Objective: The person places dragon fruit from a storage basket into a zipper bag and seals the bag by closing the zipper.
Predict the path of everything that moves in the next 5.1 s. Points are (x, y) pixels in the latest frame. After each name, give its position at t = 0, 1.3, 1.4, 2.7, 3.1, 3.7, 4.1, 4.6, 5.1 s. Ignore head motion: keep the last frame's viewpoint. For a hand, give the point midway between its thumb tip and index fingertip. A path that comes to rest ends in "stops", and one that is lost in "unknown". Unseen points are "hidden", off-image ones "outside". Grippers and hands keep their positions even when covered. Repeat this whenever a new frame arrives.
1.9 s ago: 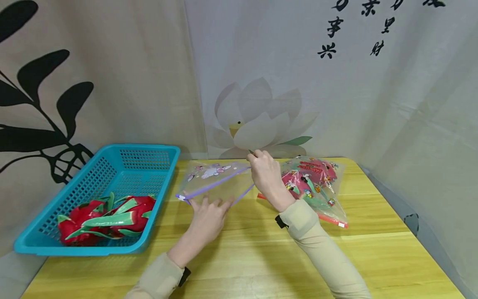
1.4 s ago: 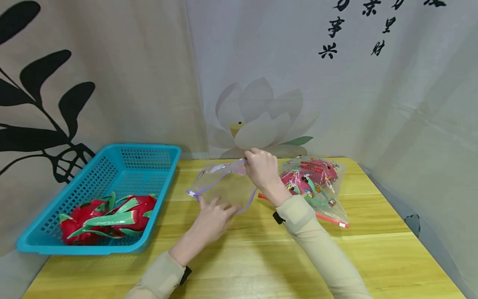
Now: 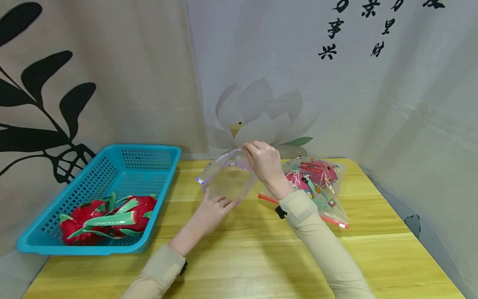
red dragon fruit with green leaves: (132, 214) (132, 214) (132, 214) (138, 214) (138, 210) (137, 182) (157, 178) (185, 178) (203, 177)
left hand: (227, 204) (228, 202) (223, 202) (139, 218) (138, 214) (132, 194) (154, 191) (180, 190) (201, 190)

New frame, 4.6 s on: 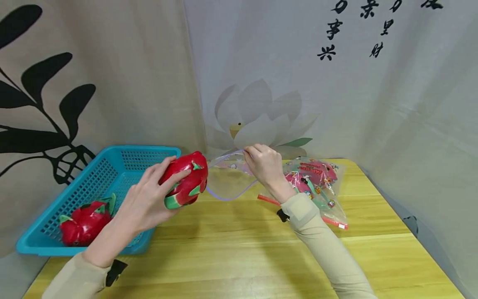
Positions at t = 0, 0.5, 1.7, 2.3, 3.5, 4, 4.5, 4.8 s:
clear zipper bag with purple seal: (228, 174) (233, 175) (240, 179) (239, 178) (219, 174) (221, 174) stops
red dragon fruit with green leaves: (184, 179) (202, 178) (220, 180) (219, 182) (229, 188) (229, 186) (230, 192) (229, 194)
left hand: (180, 191) (201, 190) (219, 189) (217, 188) (223, 196) (226, 194) (224, 201) (222, 205)
right hand: (240, 151) (236, 153) (233, 157) (238, 161) stops

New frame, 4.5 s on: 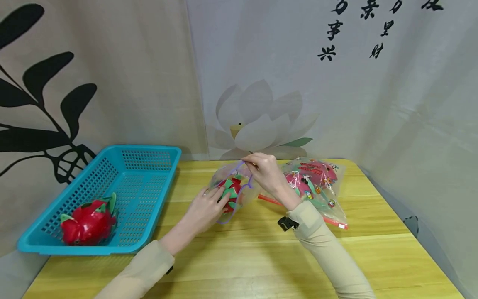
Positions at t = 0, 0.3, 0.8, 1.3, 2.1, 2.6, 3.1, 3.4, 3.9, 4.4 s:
red dragon fruit with green leaves: (230, 192) (229, 194) (230, 195) (229, 194) (235, 187) (237, 182) (237, 183) (236, 180) (234, 178) (238, 177)
left hand: (224, 201) (222, 205) (217, 214) (215, 206) (219, 201) (230, 198) (226, 194) (230, 188) stops

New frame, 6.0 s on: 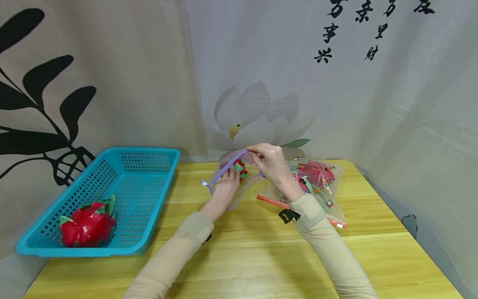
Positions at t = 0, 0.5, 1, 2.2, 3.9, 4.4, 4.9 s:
left hand: (232, 175) (232, 174) (231, 173) (227, 174) (143, 186) unknown

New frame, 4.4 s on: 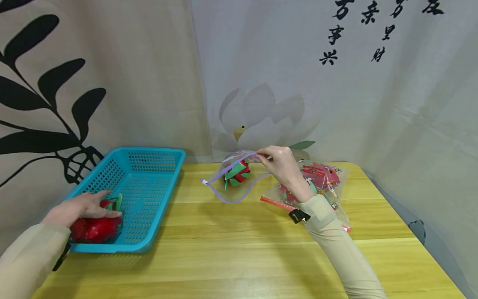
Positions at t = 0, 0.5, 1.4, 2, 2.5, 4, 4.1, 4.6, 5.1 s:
clear zipper bag with purple seal: (235, 171) (235, 170) (235, 170) (234, 170) (235, 170) (236, 161) stops
red dragon fruit with green leaves: hidden hidden (110, 218) (125, 191) (154, 186) (221, 192) (222, 191) (226, 188) (227, 186)

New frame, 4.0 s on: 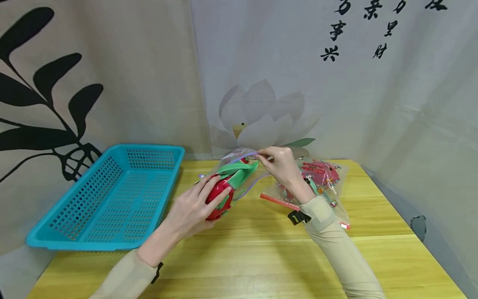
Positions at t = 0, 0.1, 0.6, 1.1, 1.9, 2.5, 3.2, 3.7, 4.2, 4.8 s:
red dragon fruit with green leaves: (222, 194) (223, 193) (227, 190) (228, 188) (233, 185) (237, 183) (233, 183) (239, 182) (243, 185) (242, 190)
left hand: (222, 204) (223, 204) (227, 202) (228, 199) (234, 198) (239, 197) (237, 189) (239, 183) (244, 186) (243, 188)

